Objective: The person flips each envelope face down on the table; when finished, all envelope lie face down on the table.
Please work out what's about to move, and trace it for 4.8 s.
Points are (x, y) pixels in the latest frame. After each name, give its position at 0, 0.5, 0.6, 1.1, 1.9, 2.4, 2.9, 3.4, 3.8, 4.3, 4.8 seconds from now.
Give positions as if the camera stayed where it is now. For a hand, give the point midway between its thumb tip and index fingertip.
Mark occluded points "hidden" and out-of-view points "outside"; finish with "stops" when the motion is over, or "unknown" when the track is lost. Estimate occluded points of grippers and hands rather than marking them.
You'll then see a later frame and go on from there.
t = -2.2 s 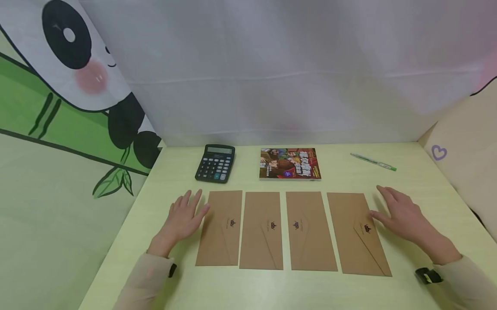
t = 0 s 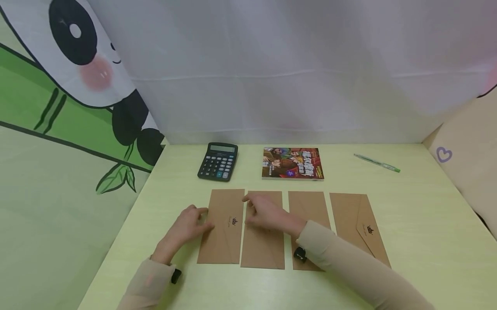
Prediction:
right hand: (237, 210) (231, 215) (231, 216) (231, 221) stops

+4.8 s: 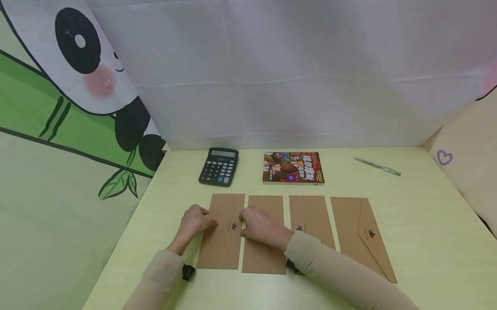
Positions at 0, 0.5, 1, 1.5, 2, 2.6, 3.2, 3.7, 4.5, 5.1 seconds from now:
left hand: (205, 219) (203, 218) (201, 214) (200, 210) (202, 208) (206, 206) (211, 207) (215, 209) (221, 209) (220, 209)
right hand: (234, 226) (234, 226) (234, 226) (230, 228) (229, 228) (226, 228) (222, 222) (221, 221) (217, 216) (215, 212)

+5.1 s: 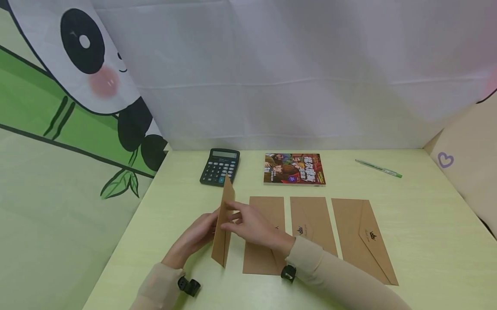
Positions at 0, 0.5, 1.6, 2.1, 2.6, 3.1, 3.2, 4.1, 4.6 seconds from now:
left hand: (221, 209) (221, 211) (209, 218) (204, 221) (204, 223) (207, 227) (207, 228) (206, 231) (212, 221)
right hand: (216, 212) (216, 208) (226, 214) (229, 221) (227, 235) (230, 238) (230, 238) (230, 239) (238, 231)

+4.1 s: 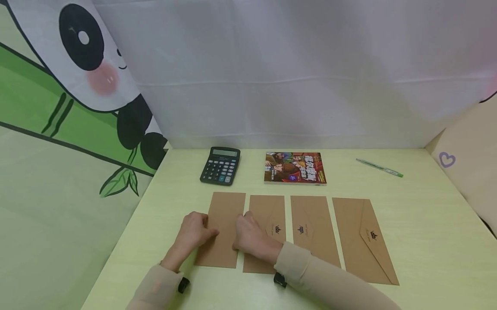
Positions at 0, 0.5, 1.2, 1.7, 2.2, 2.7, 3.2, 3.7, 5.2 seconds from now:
left hand: (207, 230) (212, 220) (235, 234) (238, 238) stops
right hand: (230, 238) (239, 230) (258, 229) (269, 231) (270, 230) (271, 225) (271, 229) (271, 225) (270, 221)

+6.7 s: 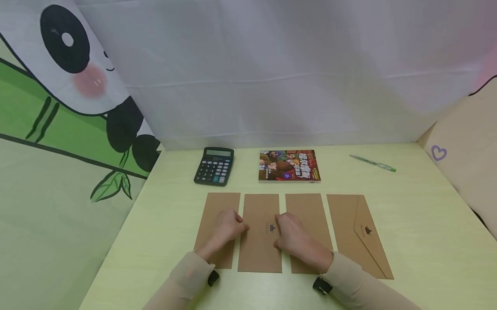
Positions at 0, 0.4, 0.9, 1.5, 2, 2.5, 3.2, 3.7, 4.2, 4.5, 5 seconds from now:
left hand: (238, 227) (238, 227) (236, 224) (234, 221) (235, 218) (239, 215) (250, 217) (254, 217) stops
right hand: (269, 236) (269, 234) (269, 235) (269, 238) (263, 230) (258, 225) (255, 221) (253, 219) (252, 216) (254, 215) (257, 213)

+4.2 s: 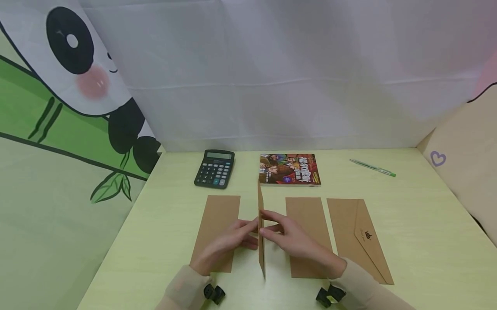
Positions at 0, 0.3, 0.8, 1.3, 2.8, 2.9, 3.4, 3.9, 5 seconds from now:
left hand: (257, 223) (258, 224) (256, 222) (251, 224) (241, 237) (241, 237) (242, 237) (242, 237) (252, 238)
right hand: (253, 219) (255, 218) (258, 216) (263, 217) (269, 230) (270, 230) (270, 229) (269, 229) (282, 233)

